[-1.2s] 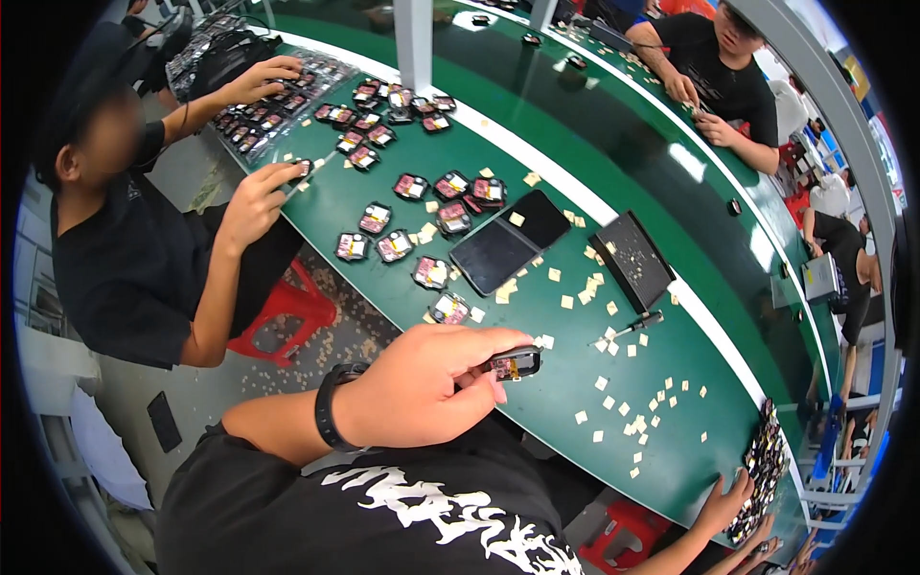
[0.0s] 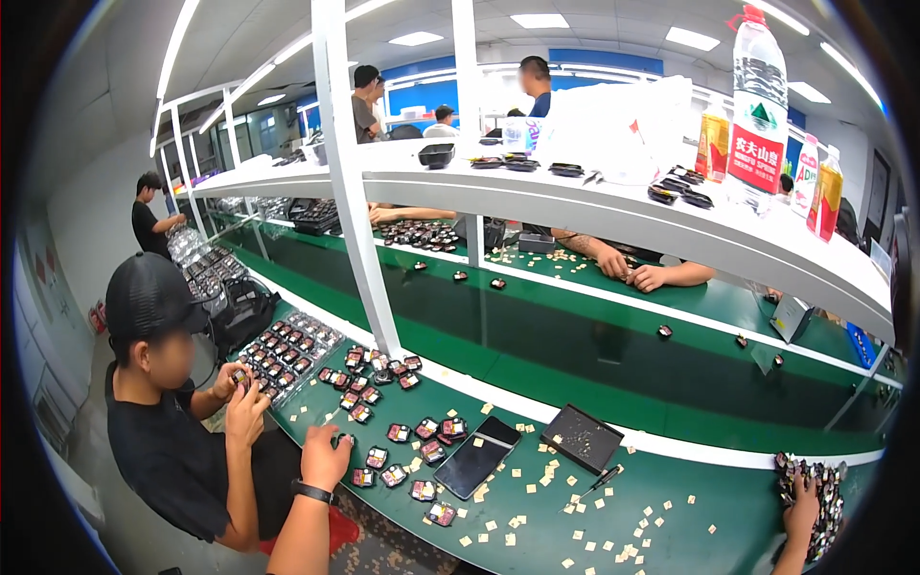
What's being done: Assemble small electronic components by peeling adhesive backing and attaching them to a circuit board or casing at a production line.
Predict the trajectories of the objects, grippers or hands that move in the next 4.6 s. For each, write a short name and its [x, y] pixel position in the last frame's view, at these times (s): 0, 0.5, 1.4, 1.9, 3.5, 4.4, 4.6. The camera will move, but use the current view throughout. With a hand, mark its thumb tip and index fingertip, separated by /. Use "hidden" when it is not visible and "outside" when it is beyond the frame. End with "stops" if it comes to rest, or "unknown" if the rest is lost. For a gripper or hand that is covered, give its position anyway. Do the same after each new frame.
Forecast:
small black casing with circuit board: [344, 440] [340, 442] [345, 444] [369, 454] stops
bunch of black electronic casings: hidden [792, 479] [795, 479] [796, 486] [647, 555] [589, 545] [579, 549]
left hand: [345, 440]/[336, 432] [345, 443]/[340, 439] [349, 451]/[347, 451] [423, 494]/[425, 495] [538, 570]/[544, 551] [573, 559]/[573, 522] [564, 553]/[563, 522]
right hand: [796, 511]/[802, 477] [791, 511]/[794, 472] [796, 495]/[794, 481] [801, 500]/[800, 482] [646, 557]/[643, 547] [588, 557]/[582, 536] [584, 559]/[578, 536]

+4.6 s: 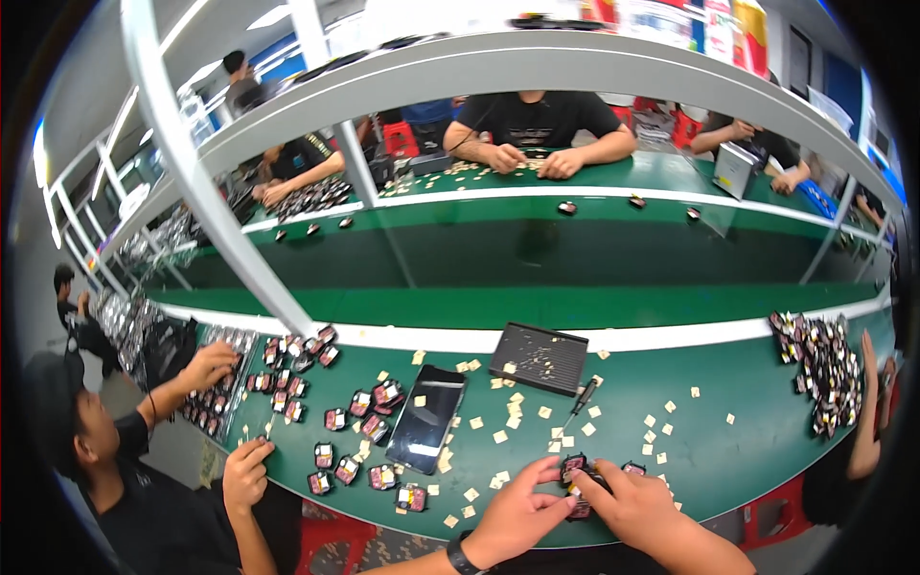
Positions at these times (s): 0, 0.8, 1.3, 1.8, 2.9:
small black casing with circuit board: hidden hidden [583, 515] [501, 514] [514, 498]
pale yellow adhesive square: hidden hidden hidden [745, 488] [577, 494]
left hand: [570, 500]/[555, 461] [523, 512]/[514, 474] [561, 538]/[563, 495] [509, 516]/[519, 508] [513, 509]/[512, 481]
right hand: [596, 499]/[577, 477] [592, 516]/[592, 475] [587, 535]/[594, 491] [723, 522]/[671, 487] [580, 506]/[589, 529]

